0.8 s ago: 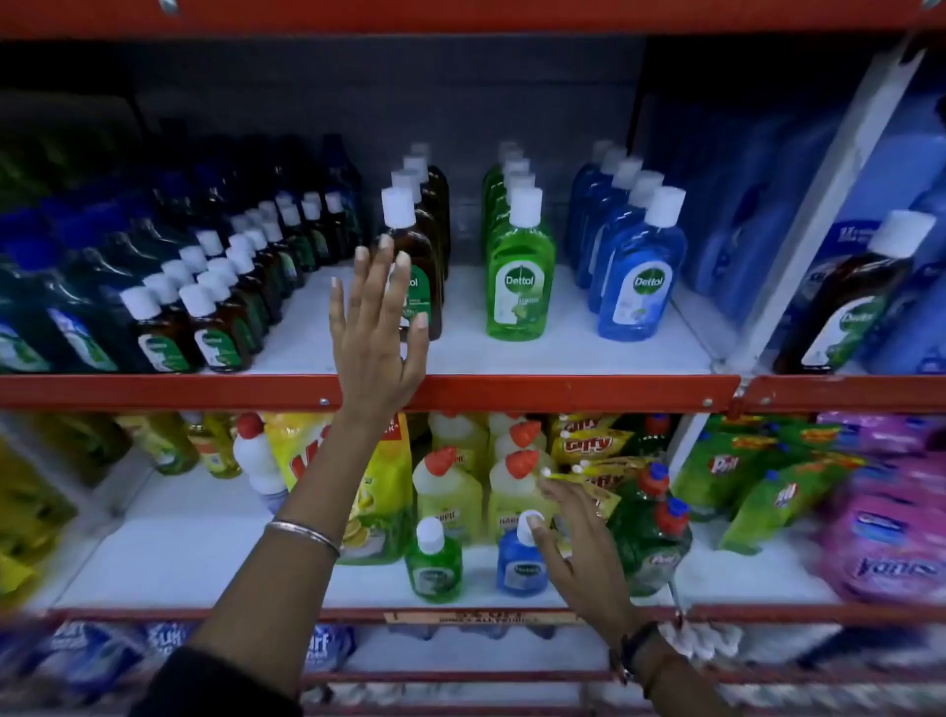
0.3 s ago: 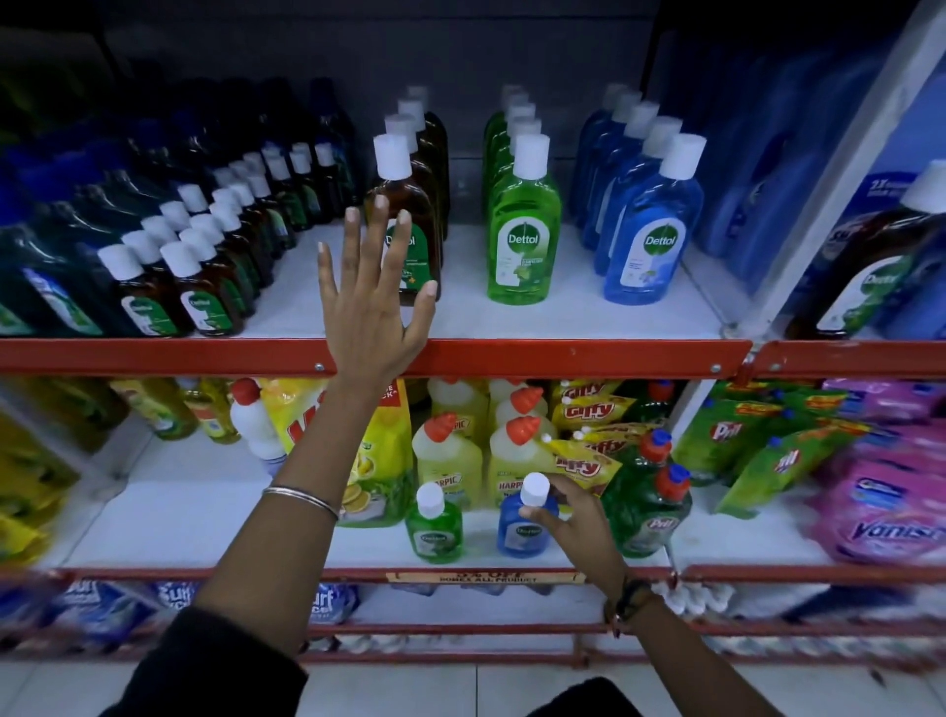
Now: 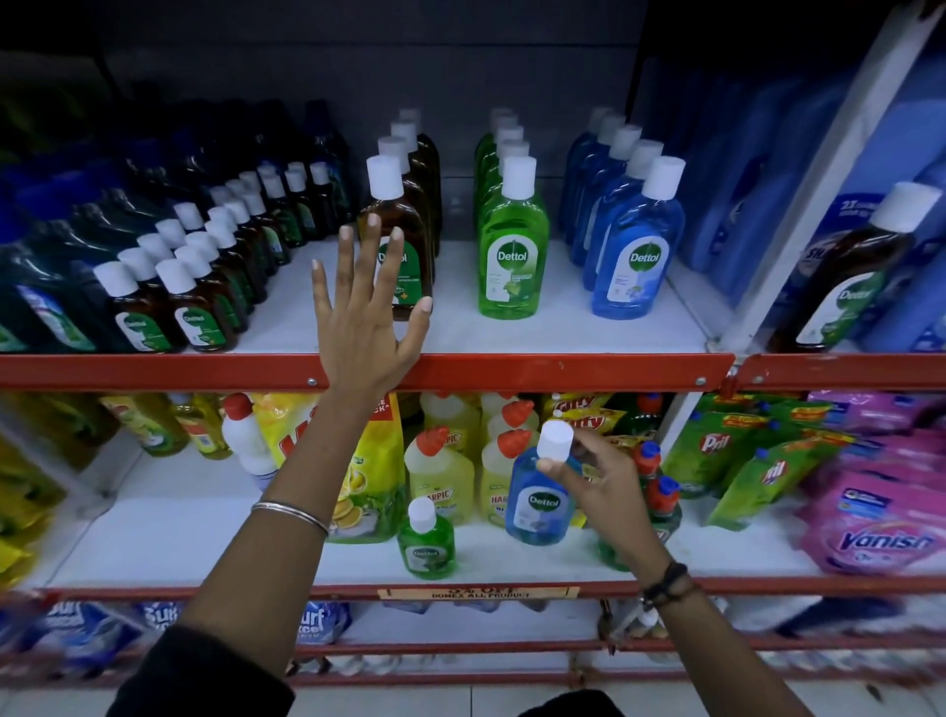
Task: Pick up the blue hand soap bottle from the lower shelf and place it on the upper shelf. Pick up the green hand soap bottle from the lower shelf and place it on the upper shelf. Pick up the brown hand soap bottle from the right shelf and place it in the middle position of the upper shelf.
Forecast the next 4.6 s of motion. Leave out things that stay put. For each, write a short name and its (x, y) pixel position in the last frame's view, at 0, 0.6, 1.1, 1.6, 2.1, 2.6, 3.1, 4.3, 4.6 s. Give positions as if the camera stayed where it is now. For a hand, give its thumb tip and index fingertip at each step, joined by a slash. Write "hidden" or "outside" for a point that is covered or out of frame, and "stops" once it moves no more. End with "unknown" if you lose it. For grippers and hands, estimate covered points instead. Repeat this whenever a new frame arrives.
blue Dettol bottle: (542, 492) (684, 258) (659, 283) stops
green Dettol bottle: (426, 543) (426, 543) (426, 543) (426, 543) (423, 541) (463, 494) (531, 272) (522, 282) (522, 282)
left hand: (421, 291)/(388, 226) (416, 294)/(390, 225) (418, 293)/(390, 225) (414, 293)/(390, 229) (409, 304)/(379, 241) stops
right hand: (539, 463)/(544, 434) (725, 159)/(732, 146) (670, 214)/(690, 198) (580, 343)/(601, 311) (410, 535)/(418, 498) (464, 448)/(468, 417) (558, 181)/(560, 162) (908, 183)/(917, 177) (880, 231)/(895, 209)

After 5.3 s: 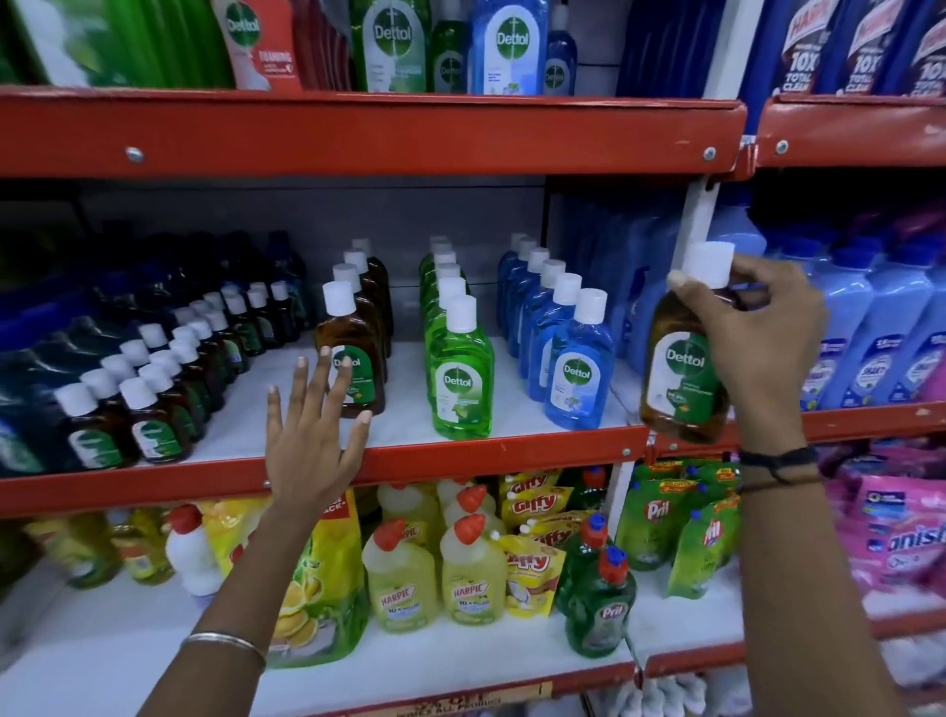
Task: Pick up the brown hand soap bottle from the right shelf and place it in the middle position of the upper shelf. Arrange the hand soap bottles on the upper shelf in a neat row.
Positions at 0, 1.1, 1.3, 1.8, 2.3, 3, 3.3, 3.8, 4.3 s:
brown Dettol bottle: (690, 356) (347, 382) (344, 380) stops
left hand: (362, 411)/(339, 360) (315, 413)/(298, 364) (305, 394)/(291, 352) (294, 381)/(301, 350) (368, 398)/(376, 362) (416, 365)/(423, 342) (424, 361)/(428, 340) (540, 352)/(542, 337) (545, 348)/(554, 326)
right hand: (680, 265)/(707, 257) (323, 327)/(341, 305) (362, 347)/(380, 326) (364, 365)/(364, 350) (480, 392)/(481, 358) (512, 361)/(482, 345) (518, 357)/(484, 342) (632, 377)/(636, 350) (634, 349)/(599, 338)

